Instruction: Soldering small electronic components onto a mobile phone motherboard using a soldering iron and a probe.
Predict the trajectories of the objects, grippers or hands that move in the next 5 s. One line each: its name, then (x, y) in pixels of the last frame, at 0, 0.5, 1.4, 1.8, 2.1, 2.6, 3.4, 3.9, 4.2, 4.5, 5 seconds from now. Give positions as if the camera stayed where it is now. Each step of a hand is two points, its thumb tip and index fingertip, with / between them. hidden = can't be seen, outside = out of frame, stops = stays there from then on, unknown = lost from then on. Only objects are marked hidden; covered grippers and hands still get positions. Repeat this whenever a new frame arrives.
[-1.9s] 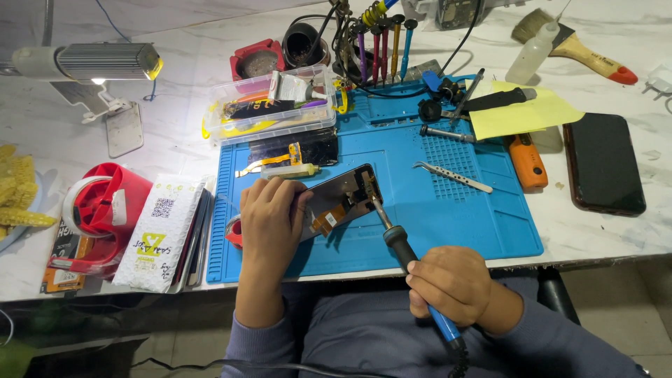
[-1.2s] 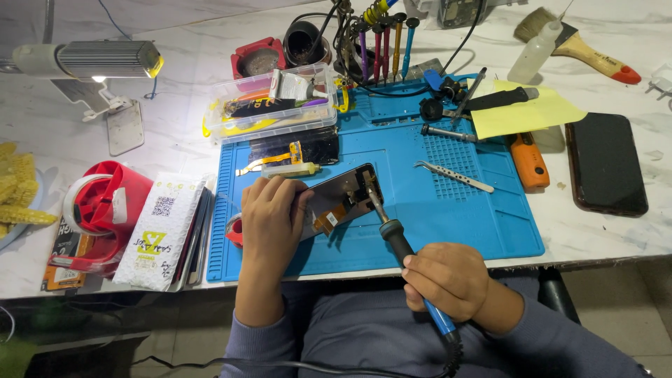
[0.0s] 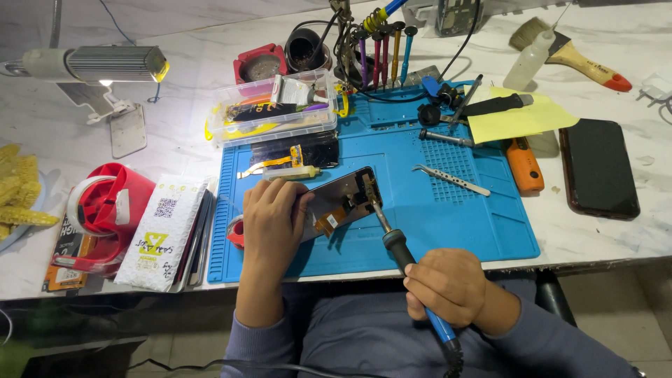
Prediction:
blue and black soldering iron: (404, 259) (405, 255) (408, 254) (405, 255) (404, 256) (410, 255) (403, 247) (409, 239) (412, 228) (353, 228) (300, 219)
left hand: (308, 194)/(303, 197) (309, 194)/(303, 196) (309, 194)/(303, 197) (309, 194)/(303, 197) (308, 194)/(303, 197) (307, 207)/(304, 177) (335, 225)/(346, 218) (404, 283)/(434, 286) (397, 275)/(434, 279) (357, 271)/(371, 259) (310, 251)/(315, 245)
right hand: (412, 293)/(406, 280) (410, 289)/(407, 277) (412, 288)/(409, 276) (411, 291)/(408, 278) (408, 291)/(405, 279) (416, 294)/(411, 278) (399, 278)/(400, 278) (420, 281)/(415, 263) (429, 286)/(428, 249) (401, 269)/(390, 259) (400, 270)/(385, 263)

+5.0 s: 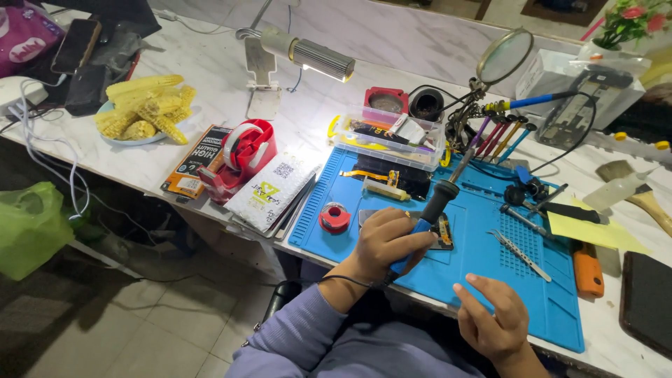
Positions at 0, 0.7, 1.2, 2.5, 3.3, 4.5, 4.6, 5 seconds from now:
blue and black soldering iron: (430, 213) (449, 230) (409, 208) (384, 199) (411, 203) stops
purple toothbrush: hidden hidden hidden hidden (501, 233) (481, 252) (470, 253) (476, 245)
left hand: (429, 239)/(432, 237) (445, 257)/(447, 246) (410, 237)/(405, 228) (386, 222)/(393, 212) (422, 209)/(425, 193) (422, 211)/(423, 198) stops
right hand: (467, 299)/(456, 287) (466, 303)/(456, 289) (465, 301)/(456, 289) (411, 148)/(425, 144) (502, 253)/(513, 243) (489, 279)/(484, 249) (481, 286)/(478, 255) (484, 272)/(481, 243)

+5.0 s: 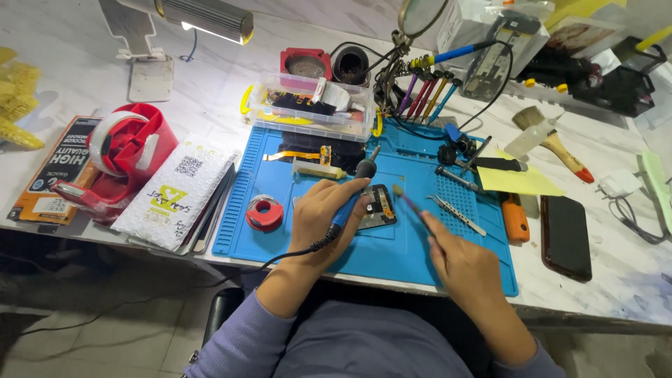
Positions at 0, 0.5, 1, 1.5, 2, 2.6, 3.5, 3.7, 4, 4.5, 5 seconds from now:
blue and black soldering iron: (353, 194) (354, 191) (354, 193) (355, 194) (353, 196) (355, 195) (357, 199) (357, 201) (357, 214) (363, 227) (362, 232)
purple toothbrush: (422, 216) (411, 216) (431, 216) (434, 205) (417, 217) (421, 217) (409, 234) (426, 224) (432, 217) stops
left hand: (369, 198)/(367, 184) (368, 196)/(367, 181) (369, 198)/(367, 182) (368, 198)/(368, 182) (367, 199)/(367, 183) (368, 199)/(368, 184) (372, 202)/(372, 189) (370, 201)/(370, 192) (376, 210)/(370, 212) (377, 220)/(369, 231) (378, 224)/(371, 234)
right hand: (432, 242)/(426, 214) (425, 243)/(415, 215) (440, 242)/(432, 212) (442, 230)/(438, 203) (430, 243)/(420, 214) (428, 240)/(421, 210) (422, 263)/(412, 232) (437, 253)/(430, 223) (444, 243)/(438, 213) stops

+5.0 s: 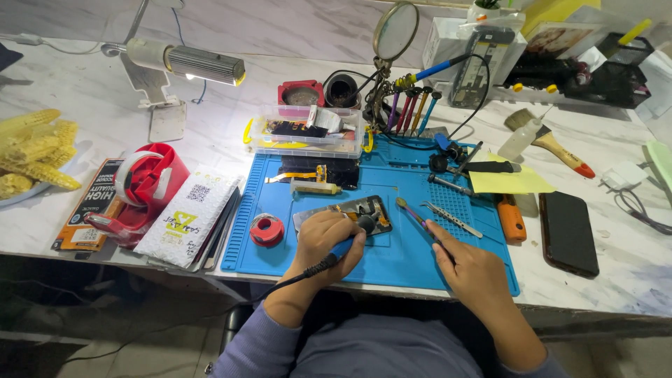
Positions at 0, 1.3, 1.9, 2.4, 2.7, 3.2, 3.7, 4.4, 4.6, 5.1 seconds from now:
left hand: (362, 231)/(357, 241) (359, 234)/(348, 247) (358, 237)/(350, 250) (354, 231)/(349, 244) (354, 230)/(350, 241) (355, 236)/(353, 244) (353, 238)/(344, 251) (348, 230)/(339, 241) (351, 228)/(342, 239) (353, 227)/(342, 239)

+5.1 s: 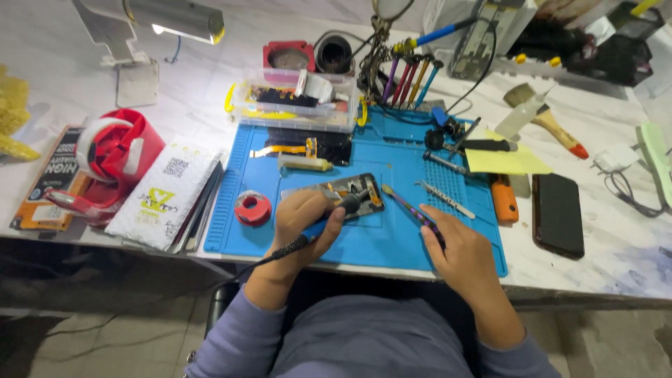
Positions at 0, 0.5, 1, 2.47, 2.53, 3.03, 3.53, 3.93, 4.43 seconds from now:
blue and black soldering iron: (330, 216) (329, 217) (333, 219) (327, 228) stops
purple toothbrush: (417, 213) (418, 214) (418, 213) (415, 215) (415, 214) (436, 196) (435, 232) (445, 221) (444, 228)
left hand: (346, 207)/(334, 220) (342, 209)/(331, 221) (346, 211)/(335, 219) (341, 215)/(328, 227) (342, 215)/(328, 228) (333, 223)/(323, 232) stops
right hand: (424, 230)/(420, 208) (425, 229)/(420, 212) (421, 228)/(419, 212) (421, 227)/(416, 211) (420, 229)/(416, 212) (450, 222)/(451, 192) (460, 251)/(448, 224) (459, 253)/(449, 234) (459, 251)/(448, 234)

